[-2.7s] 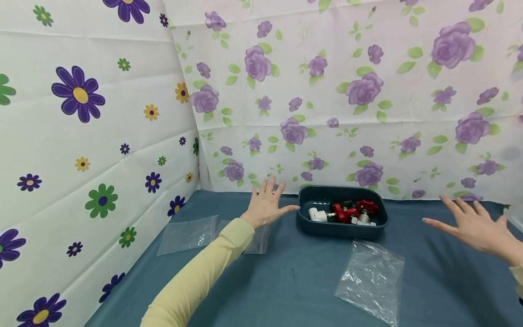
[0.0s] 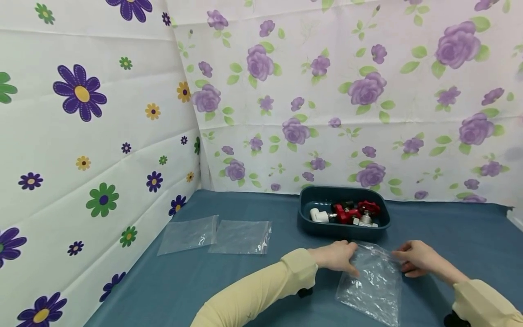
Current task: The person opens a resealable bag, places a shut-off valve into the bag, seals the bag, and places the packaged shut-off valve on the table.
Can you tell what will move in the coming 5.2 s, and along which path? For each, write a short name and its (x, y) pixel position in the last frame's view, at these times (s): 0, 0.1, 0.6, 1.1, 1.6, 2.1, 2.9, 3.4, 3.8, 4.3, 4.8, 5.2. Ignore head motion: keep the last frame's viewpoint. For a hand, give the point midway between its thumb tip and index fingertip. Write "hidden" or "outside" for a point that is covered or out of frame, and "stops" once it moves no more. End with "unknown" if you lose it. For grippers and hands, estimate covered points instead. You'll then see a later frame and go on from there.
clear resealable plastic bag: (372, 281) (371, 280) (369, 275) (364, 271) (356, 261) (355, 258) (352, 254) (354, 257) (360, 252) (362, 254) (362, 250) (357, 251)
left hand: (354, 258) (354, 257) (352, 248) (347, 241) (342, 233) (343, 231) (356, 222) (349, 222) (351, 235) (359, 252) (349, 229) (343, 230)
right hand: (390, 251) (389, 251) (387, 244) (385, 238) (378, 233) (372, 229) (366, 223) (362, 224) (364, 217) (363, 213) (365, 217) (361, 217)

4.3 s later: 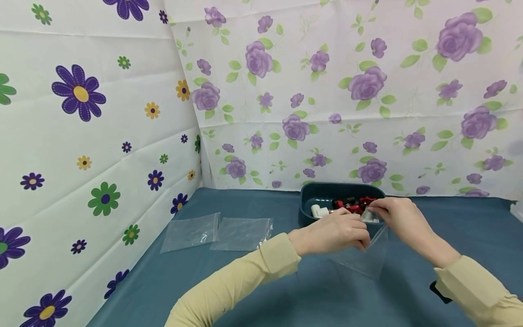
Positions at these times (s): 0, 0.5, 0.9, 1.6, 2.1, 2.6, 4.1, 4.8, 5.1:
clear resealable plastic bag: (362, 250) (362, 246) (357, 247) (353, 246) (352, 247) (351, 246) (346, 249) stops
left hand: (359, 249) (349, 226) (343, 227) (338, 230) (336, 231) (335, 232) (328, 235) stops
right hand: (363, 210) (365, 213) (361, 214) (358, 204) (360, 190) (360, 194) unknown

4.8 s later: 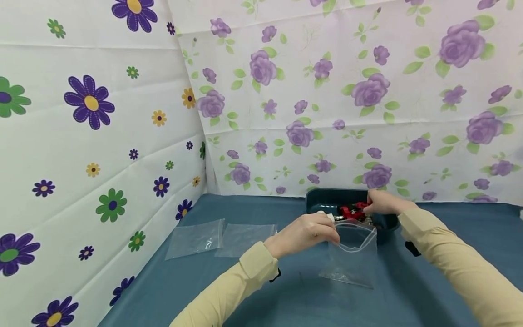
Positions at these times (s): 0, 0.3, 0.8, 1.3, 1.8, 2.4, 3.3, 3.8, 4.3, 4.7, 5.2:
clear resealable plastic bag: (351, 255) (350, 254) (350, 254) (349, 249) (350, 243) (356, 244) (359, 248) (358, 250) (362, 255) (364, 260) (362, 265)
metal shut-off valve with red handwheel: (369, 217) (368, 216) (375, 211) (378, 205) (383, 190) (385, 183) (383, 208) (385, 216) (377, 228) (376, 239) (375, 250)
left hand: (332, 241) (331, 241) (332, 240) (331, 236) (332, 232) (338, 232) (344, 231) (347, 234) (349, 235) (352, 239) (355, 248)
right hand: (361, 206) (361, 205) (362, 200) (369, 195) (377, 183) (386, 174) (380, 199) (372, 212) (363, 225) (364, 237) (364, 247)

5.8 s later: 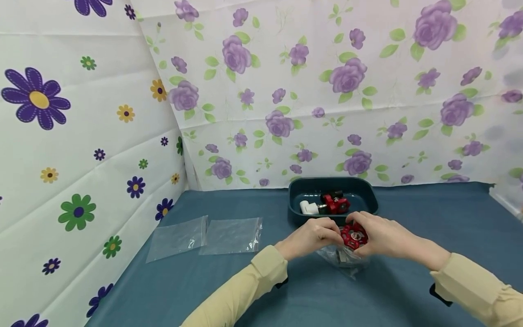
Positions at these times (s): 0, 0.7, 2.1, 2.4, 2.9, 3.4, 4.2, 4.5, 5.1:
clear resealable plastic bag: (344, 257) (346, 256) (346, 250) (347, 248) (345, 244) stops
left hand: (336, 242) (336, 246) (336, 238) (335, 236) (332, 228) (329, 223) (330, 218) (330, 222) (324, 221)
right hand: (343, 237) (357, 239) (357, 225) (360, 225) (359, 218) (362, 217) stops

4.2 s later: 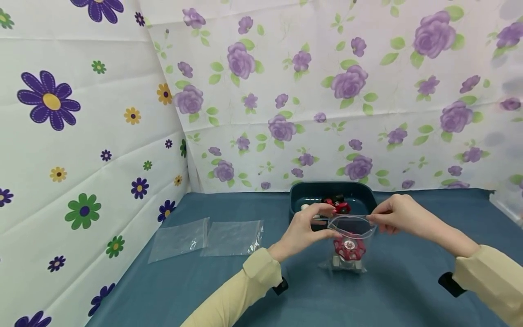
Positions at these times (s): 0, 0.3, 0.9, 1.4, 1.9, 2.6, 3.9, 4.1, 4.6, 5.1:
right hand: (362, 220) (363, 220) (365, 219) (367, 221) (362, 216) (335, 221) (335, 223) (335, 223) (341, 223) (344, 225)

